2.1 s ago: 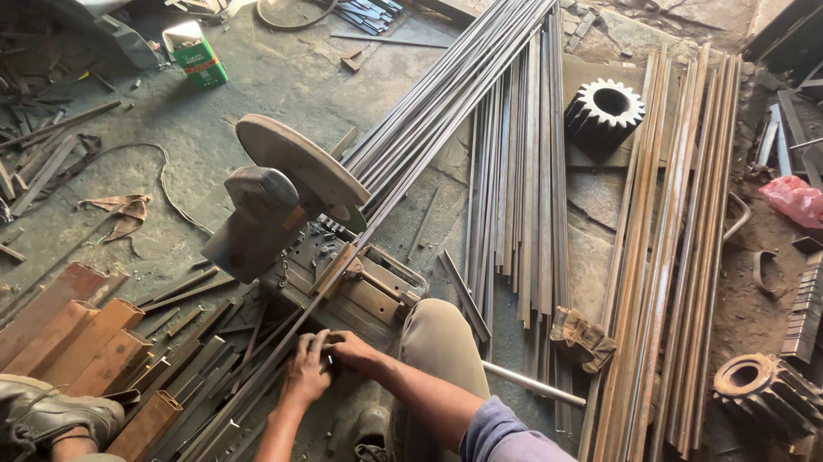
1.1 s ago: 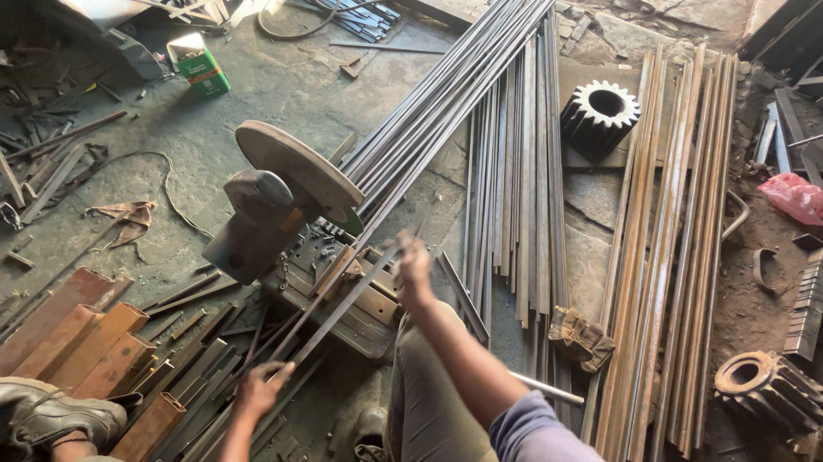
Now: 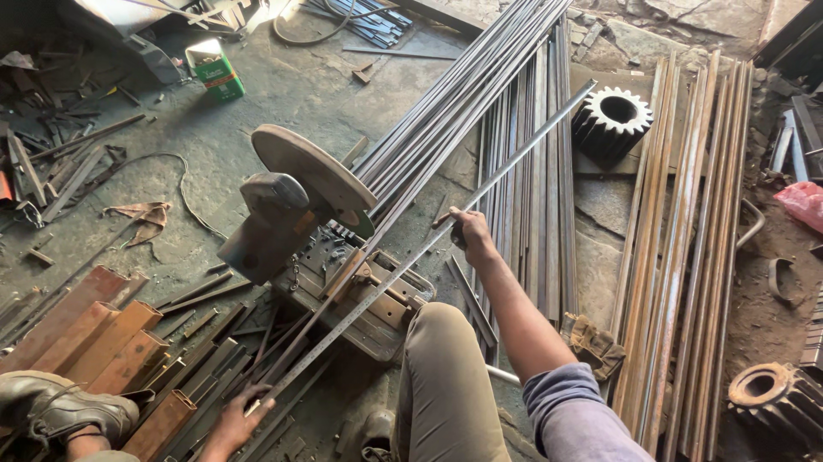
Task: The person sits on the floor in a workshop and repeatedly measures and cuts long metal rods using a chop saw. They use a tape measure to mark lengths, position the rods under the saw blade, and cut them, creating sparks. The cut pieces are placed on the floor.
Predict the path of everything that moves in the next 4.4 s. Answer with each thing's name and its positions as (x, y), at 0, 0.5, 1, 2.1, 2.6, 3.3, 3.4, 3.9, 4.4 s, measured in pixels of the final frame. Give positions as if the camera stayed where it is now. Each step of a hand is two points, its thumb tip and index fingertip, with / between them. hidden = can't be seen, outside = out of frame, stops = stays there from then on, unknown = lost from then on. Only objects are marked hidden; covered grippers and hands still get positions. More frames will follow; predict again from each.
tape measure: (255, 406) (258, 403) (262, 401) (258, 399) (262, 406) (334, 345) (335, 345) (325, 350) (262, 385)
left hand: (278, 397)/(273, 382) (280, 396)/(272, 381) (284, 398)/(278, 383) (282, 397)/(277, 380) (282, 392)/(277, 393) (340, 338)/(333, 341) (341, 339)/(335, 342) (341, 343)/(329, 340) (282, 379)/(274, 378)
right hand: (454, 207)/(449, 220) (457, 208)/(456, 218) (458, 208)/(457, 219) (457, 209)/(454, 218) (454, 210)/(449, 219) (358, 325)/(354, 329) (355, 326)/(350, 333) (360, 319)/(356, 326) (441, 211)/(436, 217)

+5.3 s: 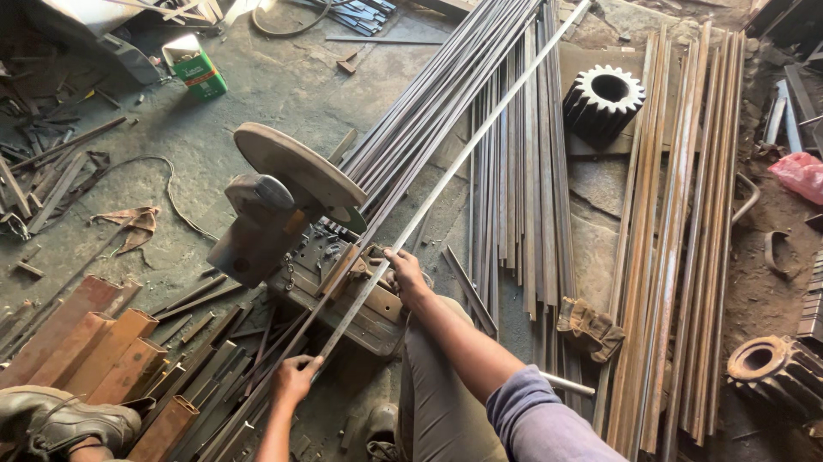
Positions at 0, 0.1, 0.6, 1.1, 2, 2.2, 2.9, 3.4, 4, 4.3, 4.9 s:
tape measure: (310, 367) (314, 365) (302, 375) (278, 414) (306, 393) (305, 393) (300, 402) (286, 419) (298, 403) (299, 404) (296, 409)
left hand: (322, 356)/(315, 361) (326, 355)/(319, 360) (317, 369)/(304, 368) (294, 398)/(290, 404) (317, 384)/(312, 392) (317, 383)/(311, 391) (314, 392)/(308, 399) (303, 405)/(298, 411) (310, 391)/(306, 394) (311, 392)/(307, 398) (309, 398)/(305, 406)
right hand: (389, 251)/(385, 253) (390, 254)/(386, 254) (401, 246)/(397, 241) (414, 233)/(411, 231) (392, 255)/(395, 246) (390, 256)/(395, 245) (389, 254)/(393, 242) (389, 248)/(390, 242) (389, 252)/(389, 247) (385, 251)/(387, 246) (386, 258)/(386, 253)

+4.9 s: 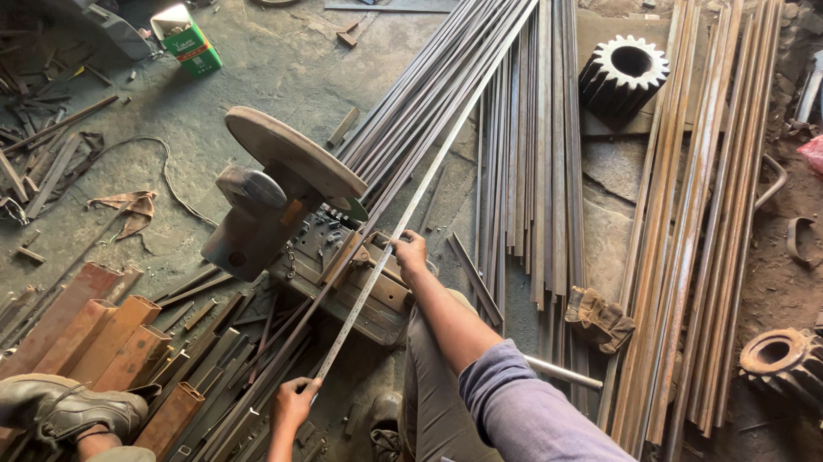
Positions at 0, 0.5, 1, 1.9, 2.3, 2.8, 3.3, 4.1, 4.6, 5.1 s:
tape measure: (306, 389) (301, 392) (268, 381) (260, 388) (263, 389) (268, 390) stops
left hand: (319, 378)/(315, 385) (314, 380)/(309, 389) (277, 370)/(270, 376) (272, 378)/(260, 381) (277, 381)/(264, 388) (281, 382)/(268, 388) (283, 381)/(268, 389) (284, 381)/(270, 390) (281, 382)/(267, 387) (289, 376)/(269, 377)
right hand: (393, 239)/(393, 234) (389, 243)/(390, 238) (390, 253)/(393, 247) (357, 286)/(349, 283) (311, 325)/(309, 322) (314, 323)/(313, 322) (320, 329)/(317, 323) (315, 322)/(313, 320) (337, 319)/(337, 317) (392, 288)/(387, 279)

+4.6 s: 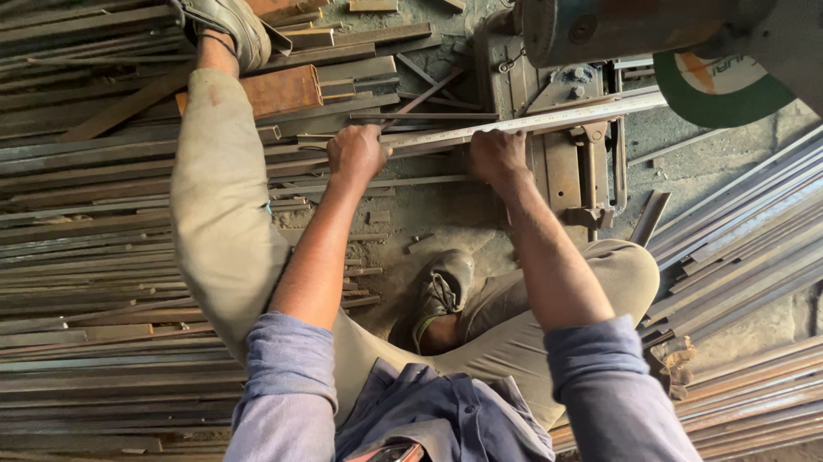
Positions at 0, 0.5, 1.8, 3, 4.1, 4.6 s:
tape measure: (375, 145) (377, 150) (424, 181) (537, 190) (590, 232) (590, 232)
chop saw: (643, 42) (643, 42) (643, 42) (643, 42) (716, 42) (777, 59)
long thin metal rod: (559, 110) (559, 110) (559, 110) (584, 141) outside outside
left hand: (391, 149)/(375, 138) (401, 153)/(385, 132) (441, 187)/(426, 173) (381, 132)/(355, 130) (444, 89)/(428, 45) (455, 82)/(434, 31)
right hand: (479, 150)/(480, 148) (544, 180)/(550, 167) (617, 179)/(590, 170) (531, 178)/(549, 175) outside outside

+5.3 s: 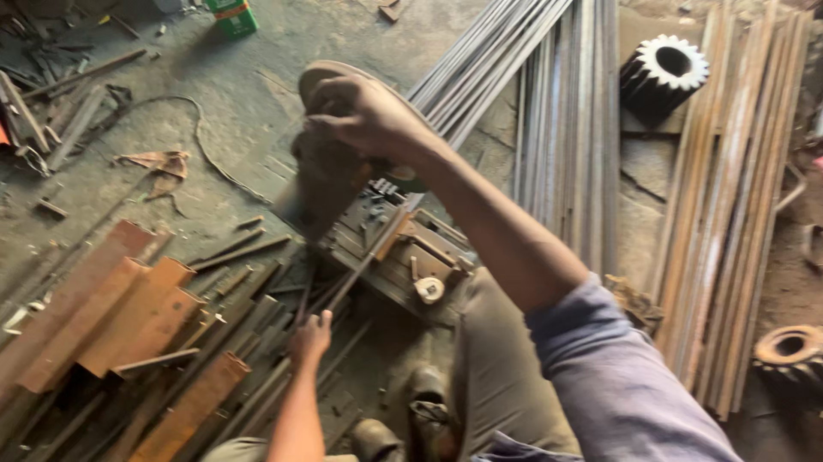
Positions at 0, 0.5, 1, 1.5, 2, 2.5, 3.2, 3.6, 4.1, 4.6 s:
chop saw: (341, 160) (342, 165) (346, 176) (343, 175) (345, 177) (348, 174) (345, 177) (347, 168) (360, 184) (380, 192)
long thin metal rod: (381, 239) (383, 242) (399, 240) (399, 241) (402, 241) (403, 238) (395, 237) (381, 235) (366, 241) (358, 262)
left hand: (328, 308)/(317, 319) (320, 314)/(308, 320) (325, 311)/(322, 335) (319, 316)/(307, 326) (317, 322)/(312, 346) (318, 321)/(313, 344) (342, 294)/(328, 302) (342, 283)/(335, 292) (334, 286)/(325, 296) (344, 276)/(332, 278)
right hand: (309, 126)/(315, 117) (330, 134)/(332, 120) (346, 142)/(344, 128) (343, 139)/(350, 126) (346, 136)/(348, 126) (351, 136)/(352, 125) (351, 144)/(347, 135) (352, 149)/(351, 137) (415, 220)/(400, 170) (446, 241)/(434, 205)

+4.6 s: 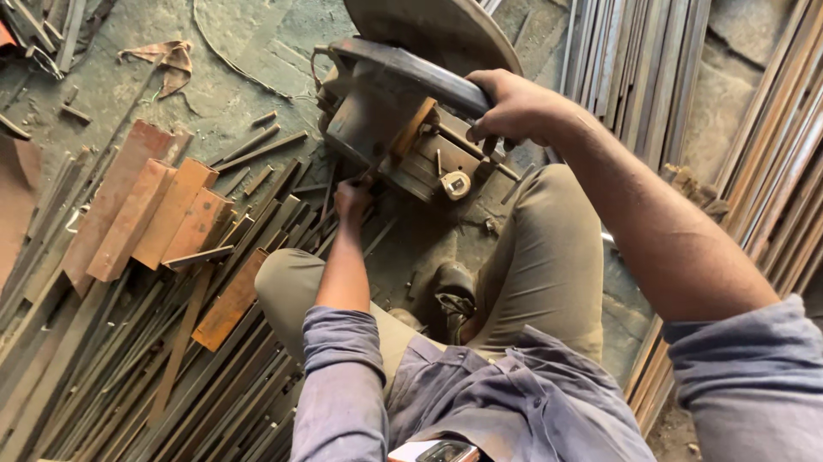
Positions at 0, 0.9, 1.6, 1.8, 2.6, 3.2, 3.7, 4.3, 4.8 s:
chop saw: (399, 80) (413, 81) (417, 78) (419, 75) (420, 80) (416, 80) (419, 87) stops
long thin metal rod: (377, 164) (367, 175) (368, 175) (369, 173) (367, 175) stops
right hand: (472, 139)/(460, 93) (488, 142)/(474, 98) (489, 141)/(477, 106) (483, 138)/(473, 106) (491, 147)/(479, 100) (482, 139)/(470, 105) (485, 154)/(473, 112) (476, 161)/(469, 113) (474, 161)/(467, 112)

